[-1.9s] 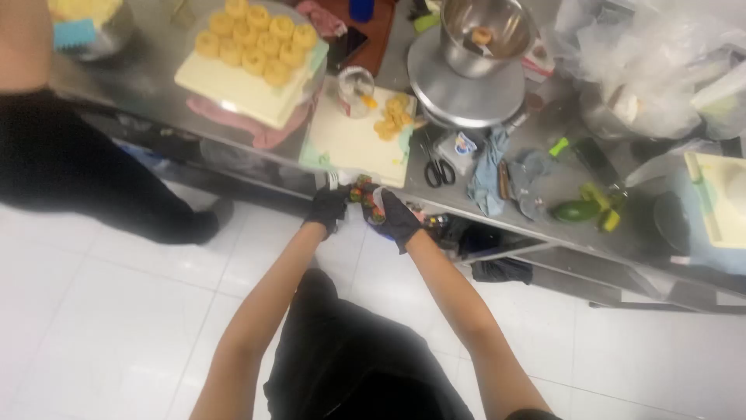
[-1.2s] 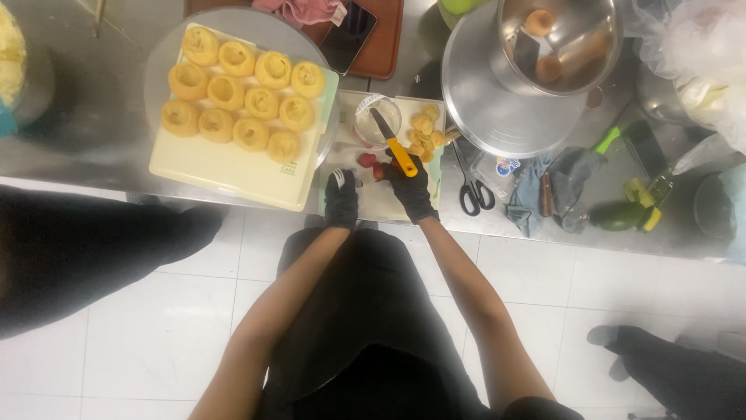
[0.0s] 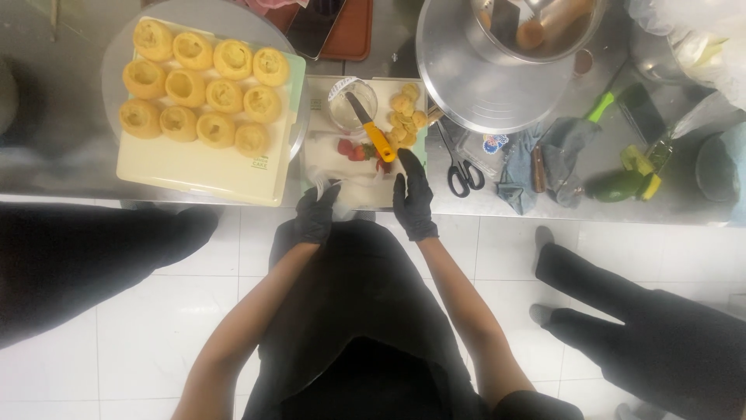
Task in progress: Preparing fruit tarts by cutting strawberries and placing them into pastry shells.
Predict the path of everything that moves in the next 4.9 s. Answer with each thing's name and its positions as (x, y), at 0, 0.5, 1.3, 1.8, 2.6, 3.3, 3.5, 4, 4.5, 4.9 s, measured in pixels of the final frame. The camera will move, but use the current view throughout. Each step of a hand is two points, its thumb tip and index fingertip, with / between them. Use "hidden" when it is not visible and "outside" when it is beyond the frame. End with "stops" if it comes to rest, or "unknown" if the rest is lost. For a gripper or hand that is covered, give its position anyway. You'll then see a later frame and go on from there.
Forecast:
white plastic fork: (322, 187) (305, 198) (334, 184) (407, 260) (429, 267) (489, 244) (518, 227) (474, 113) (423, 62) (423, 62)
clear plastic bag: (345, 175) (324, 171) (352, 183) (389, 286) hidden hidden hidden hidden hidden hidden
bunch of strawberries: (362, 153) (386, 158) (397, 147) stops
left hand: (337, 188)/(336, 185) (331, 206)/(325, 193) (347, 192)/(347, 187) (410, 262)/(411, 265) (432, 245)/(415, 250) (476, 235)/(478, 229) (463, 214)/(468, 208) (390, 213)/(398, 205) (378, 216)/(385, 213) (372, 224)/(378, 213)
right hand: (402, 176)/(403, 152) (347, 133)/(335, 116) (368, 240)/(373, 221) (420, 276)/(413, 265) (469, 201)/(469, 184) (510, 265)/(490, 261) (530, 245)/(509, 248) (473, 129)/(474, 111) (462, 130)/(466, 109) (480, 246)/(478, 232)

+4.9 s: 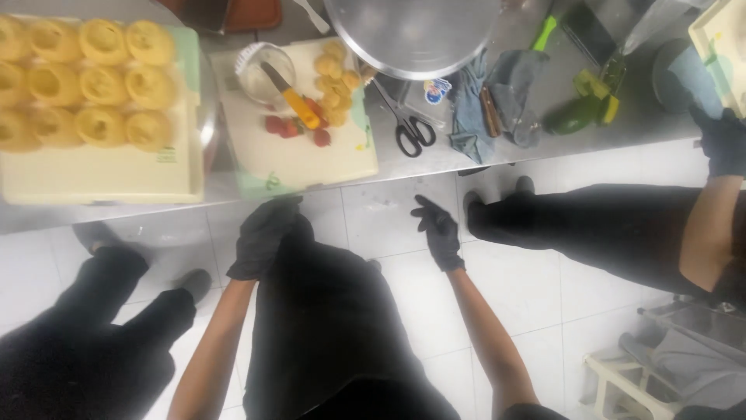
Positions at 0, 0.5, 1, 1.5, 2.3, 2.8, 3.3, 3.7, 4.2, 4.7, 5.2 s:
single red strawberry: hidden hidden hidden hidden hidden hidden hidden hidden (313, 25) outside outside
left hand: (290, 217)/(295, 204) (351, 242)/(359, 236) (379, 294)/(374, 277) (376, 305)/(370, 292) (339, 222)/(341, 212) (311, 203)/(305, 191) (296, 54)/outside (311, 31)/(299, 31) (330, 67)/(337, 59) outside outside
right hand: (425, 216)/(419, 201) (396, 245)/(396, 241) (389, 247)/(373, 224) (376, 272)/(372, 270) (401, 78)/(407, 59) (490, 26)/outside outside outside outside outside outside

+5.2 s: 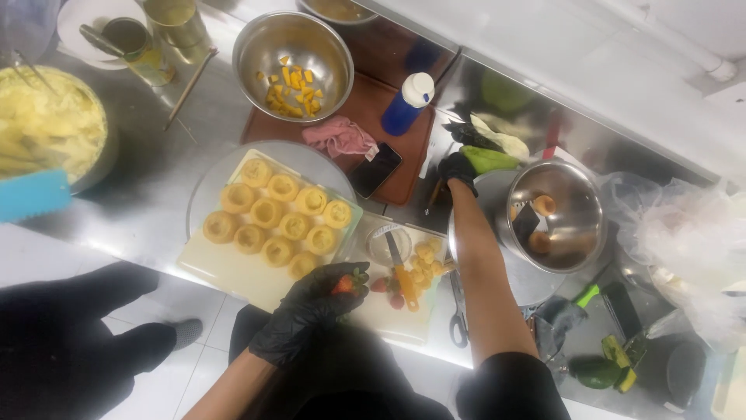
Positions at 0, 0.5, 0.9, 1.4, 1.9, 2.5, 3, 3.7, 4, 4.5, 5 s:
single red strawberry: (346, 283) (348, 277) (344, 258) (393, 276) (356, 330) (309, 315) (317, 317) (331, 309) (315, 296) (310, 298) (298, 285)
wooden-handled paring knife: (434, 196) (431, 182) (428, 168) (409, 297) (364, 353) (327, 335) (338, 340) (363, 334) (365, 332) (314, 316) (305, 291)
left hand: (357, 298)/(361, 271) (356, 291)/(365, 264) (344, 268)/(353, 246) (385, 287)/(398, 261) (350, 346)/(371, 312) (305, 332)/(325, 298) (314, 334)/(332, 305) (326, 317)/(341, 293) (309, 305)/(322, 283) (301, 308)/(313, 286) (294, 298)/(308, 270)
right hand: (445, 159)/(450, 162) (426, 159)/(436, 166) (427, 151)/(419, 152) (443, 315)/(414, 291) (372, 375)/(378, 333) (325, 369)/(340, 323) (334, 372)/(344, 339) (365, 361)/(367, 336) (354, 359)/(371, 327) (295, 341)/(336, 303) (292, 308)/(325, 271)

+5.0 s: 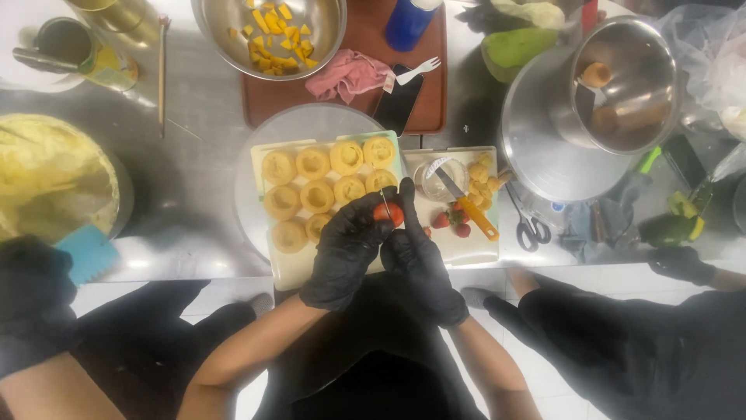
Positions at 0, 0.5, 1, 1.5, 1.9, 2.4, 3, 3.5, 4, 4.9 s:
single red strawberry: (388, 213) (387, 203) (391, 190) (387, 196) (369, 186) (354, 152) (366, 157) (355, 151) (349, 153) (361, 143)
wooden-handled paring knife: (390, 217) (397, 180) (397, 194) (389, 198) (389, 170) (376, 147) (371, 146) (375, 150) (380, 147) (411, 118)
left hand: (391, 228)/(391, 196) (367, 218)/(372, 191) (391, 207)/(391, 178) (386, 205)/(388, 185) (374, 200)/(372, 179) (361, 166)/(366, 149) (368, 167)/(373, 162) (367, 162)/(370, 148) (365, 162)/(365, 147) (368, 151)/(374, 140)
right hand: (393, 238)/(406, 192) (418, 202)/(387, 200) (415, 226)/(411, 184) (392, 215)/(397, 175) (400, 184)/(374, 165) (405, 168)/(384, 144) (385, 174)/(381, 135) (390, 175)/(383, 150) (397, 162)/(382, 150) (396, 159)/(406, 109)

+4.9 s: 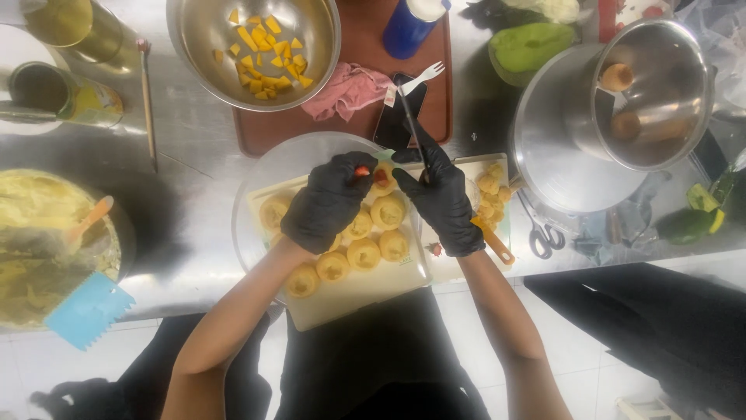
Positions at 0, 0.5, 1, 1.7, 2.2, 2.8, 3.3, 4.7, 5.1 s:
single red strawberry: (361, 171) (339, 158) (345, 171) (371, 187) (374, 189) (320, 180) (332, 185) hidden (273, 191)
wooden-handled paring knife: (414, 135) (387, 131) (402, 128) (371, 187) (373, 176) (387, 135) (388, 138) (371, 145) (346, 156)
left hand: (369, 181)/(375, 166) (363, 169)/(359, 164) (345, 185)/(349, 158) (367, 201)/(374, 191) (372, 206)/(374, 192) (330, 191)/(326, 167) (333, 199)/(327, 176) (352, 189)/(352, 164) (304, 194)/(279, 168)
right hand: (399, 181)/(408, 126) (379, 177)/(392, 133) (392, 170)/(401, 134) (395, 218)/(387, 175) (392, 208)/(381, 175) (384, 174)/(392, 142) (389, 185)/(402, 143) (373, 194)/(377, 149) (358, 190)/(366, 141)

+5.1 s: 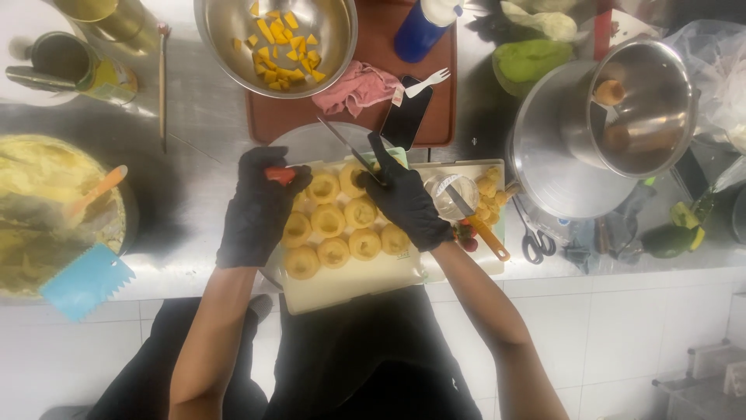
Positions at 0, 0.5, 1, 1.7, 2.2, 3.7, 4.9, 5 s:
single red strawberry: (280, 175) (345, 178) (361, 184) (348, 208) (356, 203) (342, 173) (354, 180) (355, 180)
wooden-handled paring knife: (351, 149) (355, 169) (352, 186) (352, 173) (354, 171) (360, 151) (353, 171) (350, 171)
left hand: (309, 181)/(287, 153) (346, 196)/(341, 163) (356, 199)/(352, 149) (342, 213)/(356, 172) (350, 190)/(370, 187) (342, 187)/(341, 168) (353, 195)/(357, 180) (348, 193)/(353, 177)
right hand: (359, 183)/(371, 137) (377, 201)/(368, 152) (380, 219)/(373, 177) (378, 211)/(363, 181) (382, 232)/(354, 186) (374, 181)/(374, 141) (374, 201)/(358, 164) (375, 200)/(358, 163)

